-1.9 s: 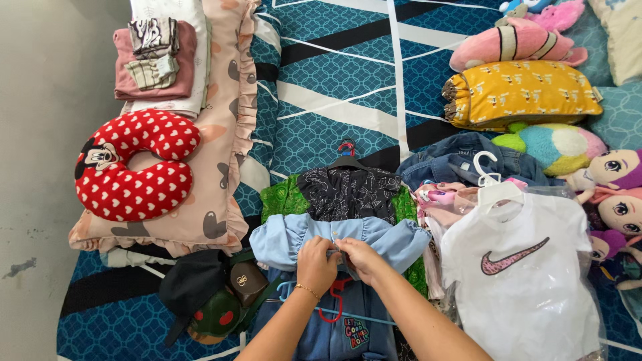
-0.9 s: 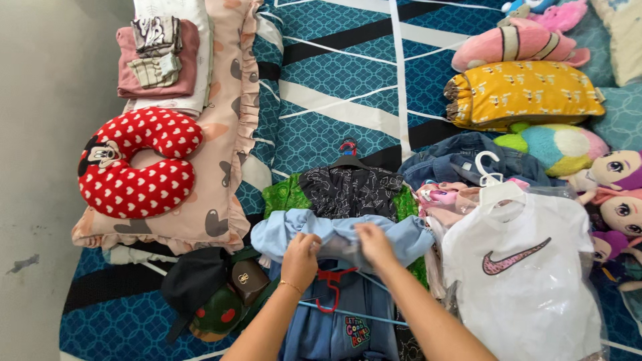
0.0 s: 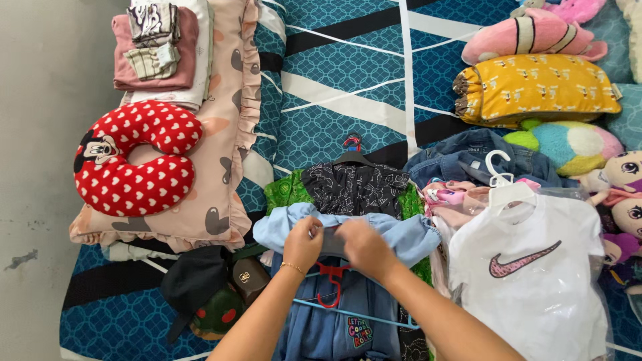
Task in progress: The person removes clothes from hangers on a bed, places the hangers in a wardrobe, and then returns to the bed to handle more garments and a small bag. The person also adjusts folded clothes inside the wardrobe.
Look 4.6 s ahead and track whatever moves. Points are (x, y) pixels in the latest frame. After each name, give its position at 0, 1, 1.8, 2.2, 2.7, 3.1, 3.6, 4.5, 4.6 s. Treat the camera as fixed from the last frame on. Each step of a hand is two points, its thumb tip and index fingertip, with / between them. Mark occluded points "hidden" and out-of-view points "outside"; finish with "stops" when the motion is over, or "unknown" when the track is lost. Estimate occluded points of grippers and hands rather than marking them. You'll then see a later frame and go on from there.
light blue puff-sleeve dress: (343, 229) (325, 231) (337, 216) (346, 212) (350, 220) stops
red plastic hanger: (333, 271) (361, 220) (346, 230) (355, 294) (344, 292) stops
black patterned garment: (354, 190) (354, 190) (354, 190) (354, 190) (337, 167) (346, 165) (350, 180) (351, 198) (352, 201)
black plastic hanger: (352, 158) (352, 158) (352, 158) (352, 158) (352, 158) (349, 152) (350, 179) (350, 196) (350, 198)
left hand: (319, 229)/(317, 226) (269, 232)/(272, 228) (288, 242)/(291, 232) (289, 236)/(290, 228) (311, 184)/(311, 182) (341, 155)/(333, 145) (332, 172)/(331, 165) (319, 188)/(315, 190) (318, 191)/(315, 192)
right hand: (347, 248)/(340, 238) (394, 222)/(383, 220) (371, 223)/(358, 225) (367, 268)/(374, 268) (372, 166)/(375, 160) (367, 160)/(377, 155) (386, 178)/(387, 176) (397, 199)/(391, 195) (397, 201)/(392, 197)

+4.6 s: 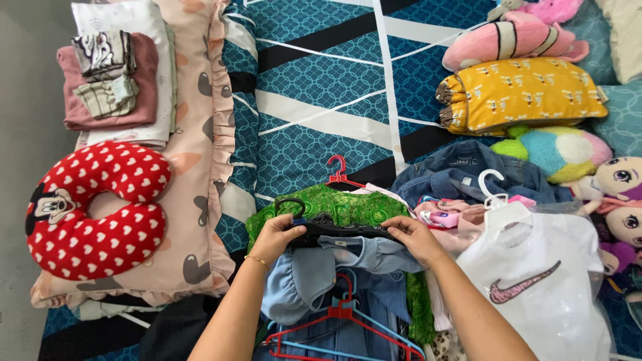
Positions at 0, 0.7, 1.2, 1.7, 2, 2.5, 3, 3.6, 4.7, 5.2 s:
light blue puff-sleeve dress: (343, 264) (343, 264) (343, 264) (343, 264) (343, 264) (340, 242) (335, 207) stops
black patterned garment: (341, 233) (336, 243) (333, 230) (329, 203) (329, 203) (329, 203) (329, 181) (332, 205) (336, 196) (336, 196)
black plastic hanger: (339, 229) (328, 245) (305, 240) (347, 279) (384, 298) (347, 316) hidden hidden hidden (339, 296)
left hand: (304, 228)/(300, 230) (291, 231)/(295, 240) (280, 219)/(286, 226) (345, 235)/(342, 245) (394, 310)/(381, 272) (314, 243)/(312, 249) (313, 194)/(312, 196) (327, 200)/(332, 184) (340, 207)/(342, 204) (340, 224)/(340, 221)
right hand: (389, 230)/(383, 225) (380, 243)/(378, 239) (392, 238)/(380, 229) (358, 301)/(358, 279) (391, 309)/(385, 307) (369, 313)/(384, 319) (352, 189)/(357, 174) (349, 211)/(348, 206) (348, 206)/(357, 205) (350, 232)/(346, 226)

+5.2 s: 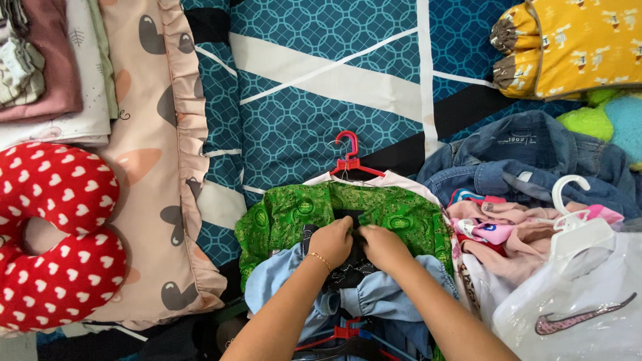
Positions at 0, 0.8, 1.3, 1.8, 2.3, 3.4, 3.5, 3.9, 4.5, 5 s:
green patterned garment: (346, 216) (346, 218) (348, 215) (334, 220) (357, 239) (345, 216) (343, 216) (334, 220) (344, 218) (284, 214)
small black cloth: (347, 217) (347, 217) (347, 217) (345, 233) (345, 194) (477, 107) stops
thin wire hanger: (344, 178) (344, 178) (344, 178) (344, 178) (344, 178) (344, 178) (341, 191) (337, 210) (361, 244) outside
left hand: (351, 234)/(351, 227) (347, 246)/(351, 240) (345, 247)/(346, 242) (312, 235)/(313, 224) (318, 236)/(318, 230) (317, 232)/(303, 200) (314, 232)/(299, 199) (301, 229)/(291, 201) (311, 229)/(318, 214) (243, 273)/(246, 256)
right hand: (364, 242)/(359, 232) (362, 251)/(363, 245) (371, 238)/(377, 232) (351, 225)/(346, 221) (412, 159)/(416, 151) (362, 202)/(371, 180) (337, 200)/(346, 172) (368, 210)/(369, 206) (353, 210)/(349, 208) (361, 295)/(357, 303)

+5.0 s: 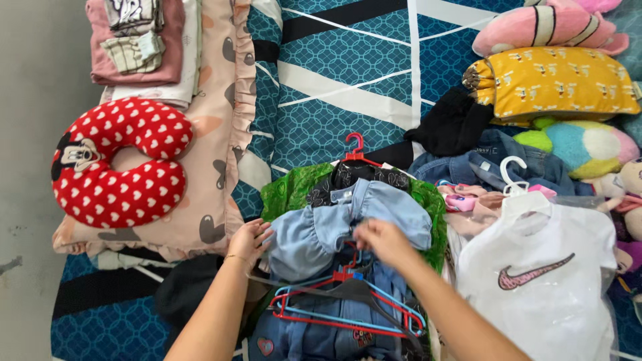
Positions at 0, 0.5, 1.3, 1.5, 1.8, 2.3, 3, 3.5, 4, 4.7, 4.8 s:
black patterned garment: (356, 178) (356, 178) (364, 162) (367, 194) (381, 214) (377, 183) stops
green patterned garment: (301, 186) (301, 186) (310, 173) (355, 186) (363, 196) (387, 169) stops
thin wire hanger: (336, 273) (342, 296) hidden hidden hidden hidden hidden hidden hidden hidden hidden
pale pink garment: (391, 170) (391, 170) (391, 170) (391, 170) (391, 170) (362, 181) (368, 211) (363, 200) stops
red plastic hanger: (355, 157) (355, 157) (355, 157) (355, 157) (355, 157) (347, 170) (354, 208) stops
left hand: (261, 226)/(265, 217) (287, 236)/(287, 231) (308, 188)/(311, 183) (324, 181)/(324, 174) (350, 235)/(349, 221) (313, 192)/(318, 187) (338, 203)/(341, 201) (342, 208)/(345, 200) (352, 202)/(352, 199) stops
right hand: (358, 229)/(355, 238) (376, 237)/(379, 235) (388, 188)/(387, 177) (382, 237)/(371, 234) (383, 188)/(380, 184) (387, 195)/(387, 192) (375, 172)/(374, 167) (354, 205)/(356, 197) (365, 199)/(365, 199) stops

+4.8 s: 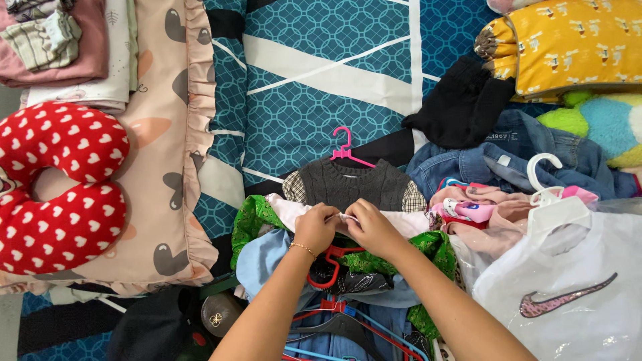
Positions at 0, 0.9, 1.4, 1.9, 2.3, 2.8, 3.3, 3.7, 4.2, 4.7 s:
pale pink garment: (349, 221) (354, 226) (355, 218) (347, 218) (342, 216) (350, 215) (365, 197) stops
red plastic hanger: (335, 253) (323, 252) (355, 234) (353, 225) (336, 229) (436, 131) (438, 131) (438, 131) (438, 131) (448, 118)
grey knit top with plaid sleeves: (353, 185) (353, 185) (353, 185) (353, 185) (353, 185) (353, 185) (325, 167) (331, 170) (333, 163) hidden
pink plastic hanger: (343, 154) (343, 154) (343, 154) (343, 154) (343, 154) (343, 154) (343, 154) (339, 166) (328, 148) (292, 204)
left hand: (337, 217)/(338, 216) (312, 208)/(315, 200) (287, 211)/(286, 208) (286, 217)/(291, 215) (295, 218)/(297, 213) (326, 232)/(326, 229) (322, 196)/(318, 182) (346, 163)/(338, 163) (296, 138)/(306, 144) (280, 176)/(274, 191)
right hand: (347, 221)/(350, 217) (331, 264)/(316, 242) (403, 244)/(383, 227) (406, 225)/(398, 218) (386, 220)/(376, 213) (473, 132)/(458, 134) (364, 152)/(364, 142) (361, 178)/(359, 172) (425, 165)/(432, 153) (452, 170)/(461, 144)

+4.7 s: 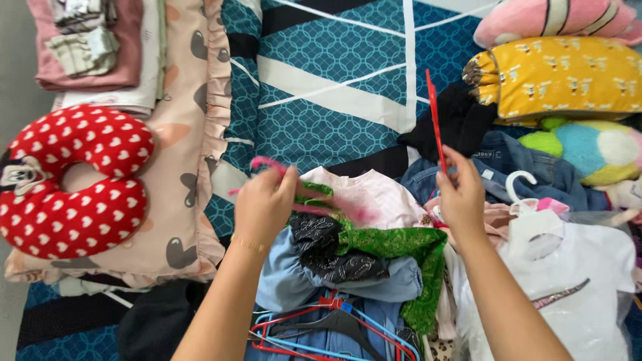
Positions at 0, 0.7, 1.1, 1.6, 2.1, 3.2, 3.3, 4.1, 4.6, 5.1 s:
red plastic hanger: (330, 321) (330, 321) (335, 317) (330, 349) (351, 324) (339, 344) (339, 337) (292, 351) outside outside
black plastic hanger: (337, 321) (337, 321) (342, 326) outside (338, 347) outside (321, 360) outside outside outside
red plastic hanger: (437, 130) (349, 339) (350, 347) outside outside outside outside outside outside outside
pink plastic hanger: (301, 199) outside outside outside (313, 360) outside outside outside outside outside
light blue plastic hanger: (341, 321) (341, 321) (337, 325) (333, 349) (347, 330) (350, 340) (347, 335) (299, 345) outside outside
left hand: (294, 171)/(287, 185) (303, 340)/(296, 338) (321, 345)/(313, 335) outside/(323, 347) (360, 338)/(347, 302) (328, 334)/(315, 332) (326, 344)/(319, 338) outside outside outside
right hand: (441, 176)/(448, 153) (378, 342)/(375, 332) (360, 354)/(367, 332) outside outside/(358, 346) (345, 311)/(338, 280) (329, 299)/(323, 279) outside outside outside

